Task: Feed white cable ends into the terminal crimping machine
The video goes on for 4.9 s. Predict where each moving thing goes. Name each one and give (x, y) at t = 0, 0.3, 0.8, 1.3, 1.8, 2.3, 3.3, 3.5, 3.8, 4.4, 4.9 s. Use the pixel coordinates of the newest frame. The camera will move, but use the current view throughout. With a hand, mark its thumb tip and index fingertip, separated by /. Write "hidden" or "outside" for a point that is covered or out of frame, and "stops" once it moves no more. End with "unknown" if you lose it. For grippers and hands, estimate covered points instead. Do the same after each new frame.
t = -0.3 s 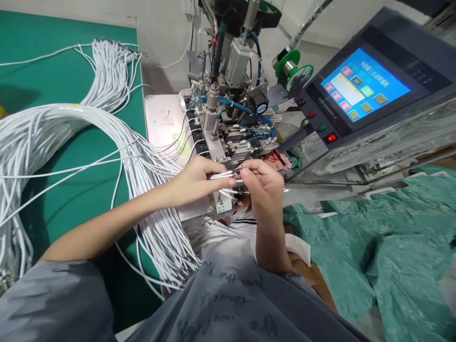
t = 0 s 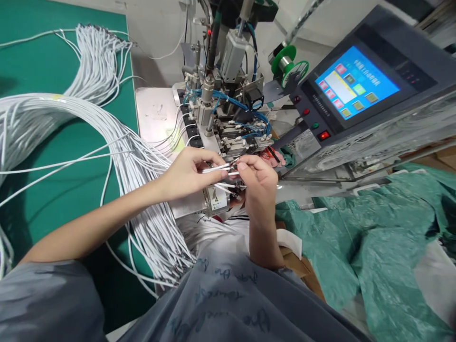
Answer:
small bunch of white cables: (218, 171) (219, 175) (221, 177) (222, 177) (222, 176) (222, 177) (225, 177) (225, 176) (225, 177) (226, 176) (192, 132)
left hand: (229, 173)/(226, 175) (230, 173)/(225, 179) (230, 170)/(225, 183) (230, 169)/(226, 180) (230, 170)/(227, 180) (231, 171)/(229, 179) (229, 171)/(209, 184) (228, 169)/(206, 182) (228, 168)/(206, 181) (230, 170)/(212, 184) (201, 122)/(198, 132)
right hand: (239, 161)/(237, 162) (238, 163)/(240, 155) (238, 165)/(238, 160) (239, 166)/(238, 163) (240, 165)/(239, 165) (241, 165)/(240, 159) (240, 162)/(236, 159) (240, 163)/(237, 160) (239, 162)/(235, 160) (243, 162)/(238, 158) (202, 187)/(195, 186)

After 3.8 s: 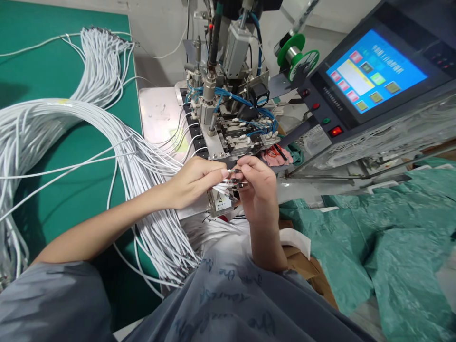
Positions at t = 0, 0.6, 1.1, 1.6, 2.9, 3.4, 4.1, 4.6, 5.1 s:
small bunch of white cables: (227, 180) (228, 178) (190, 134) (112, 69) hidden hidden hidden hidden hidden
left hand: (230, 170)/(207, 185) (232, 173)/(214, 187) (200, 124)/(198, 134) (144, 71)/(139, 65) (119, 165)/(122, 148) (138, 149)/(133, 151) (136, 87)/(124, 100) (161, 133)/(155, 134) (157, 122)/(153, 124)
right hand: (242, 164)/(238, 162) (246, 164)/(240, 160) (205, 189)/(198, 187) (208, 190)/(199, 189) (206, 192)/(198, 191) stops

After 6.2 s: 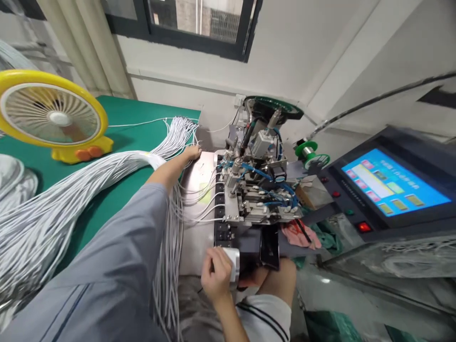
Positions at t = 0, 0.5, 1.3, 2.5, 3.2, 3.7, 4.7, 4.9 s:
right hand: (211, 255)/(203, 254) (216, 255)/(207, 253) (196, 249)/(192, 239) (230, 237)/(230, 233) (230, 238)/(227, 241) (231, 235)/(227, 244) (232, 233)/(230, 236) (231, 233)/(230, 237)

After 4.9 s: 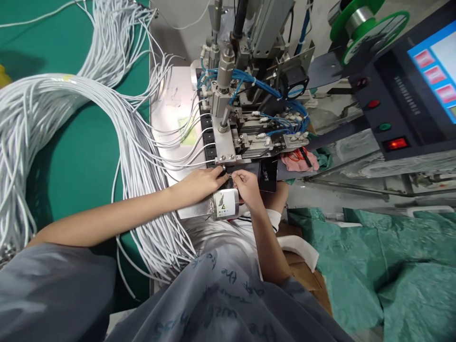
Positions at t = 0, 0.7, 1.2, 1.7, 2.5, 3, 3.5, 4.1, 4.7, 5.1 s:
white cable: (224, 178) (215, 181) (170, 164) (180, 154) stops
white cable: hidden hidden (182, 223) (232, 188) (229, 192) (228, 188) (225, 178) (226, 178) (225, 177) (220, 177)
left hand: (214, 182)/(228, 175) (203, 183)/(203, 187) (200, 166)/(202, 167) (232, 194)/(236, 191) (228, 196)/(231, 199) (225, 190)/(227, 192) (214, 181)/(221, 179) (215, 181)/(228, 176) (215, 181)/(228, 176) (207, 183)/(207, 185)
right hand: (232, 173)/(231, 177) (232, 169)/(234, 177) (179, 231)/(177, 234) (242, 191)/(242, 188) (234, 192)/(230, 198) (235, 184)/(238, 200) (235, 175)/(232, 177) (232, 176)/(231, 178) (230, 172)/(232, 176) (231, 172)/(232, 179)

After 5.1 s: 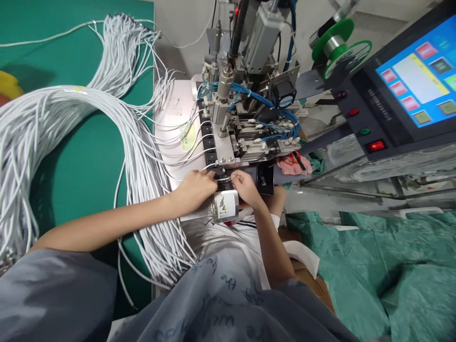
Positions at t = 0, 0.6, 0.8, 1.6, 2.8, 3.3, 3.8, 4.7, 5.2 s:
white cable: (220, 180) (195, 159) (194, 158) (185, 166) stops
white cable: hidden (181, 228) (180, 229) (227, 185) (226, 181) stops
left hand: (208, 184)/(208, 187) (201, 169)/(206, 166) (202, 167)/(204, 168) (227, 184)/(235, 181) (218, 179)/(225, 180) (218, 182)/(222, 181) (217, 183)/(228, 179) (217, 183)/(226, 177) (213, 182)/(220, 180)
right hand: (231, 174)/(232, 181) (185, 229)/(181, 231) (180, 229)/(177, 233) (226, 186)/(231, 182) (230, 179)/(231, 191) (237, 176)/(232, 178) (233, 177)/(232, 179) stops

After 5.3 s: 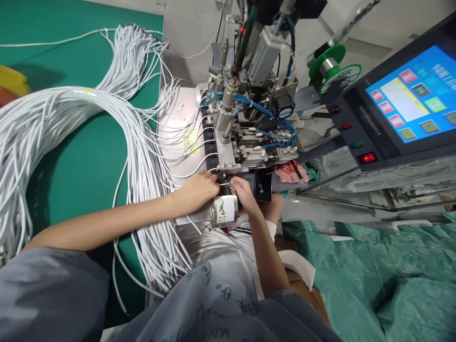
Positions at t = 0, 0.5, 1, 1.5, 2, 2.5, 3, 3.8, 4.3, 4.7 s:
white cable: (223, 184) (205, 160) (192, 175) stops
white cable: (194, 224) (194, 224) (199, 224) (230, 184) (229, 186) (229, 187) (228, 187) (229, 182) stops
left hand: (211, 187)/(212, 189) (201, 174)/(206, 171) (229, 200)/(232, 196) (226, 186)/(234, 182) (224, 185)/(230, 187) (227, 188)/(228, 191) (229, 192)/(228, 190) (224, 188)/(228, 186) (217, 186)/(223, 187) (212, 188)/(225, 184)
right hand: (230, 180)/(232, 187) (206, 221)/(206, 218) (206, 224)/(201, 225) (234, 184)/(238, 183) (234, 184)/(230, 186) (234, 183)/(231, 195) (233, 181)/(232, 196) (241, 181)/(236, 182) (234, 180)/(232, 185) (233, 181)/(230, 184)

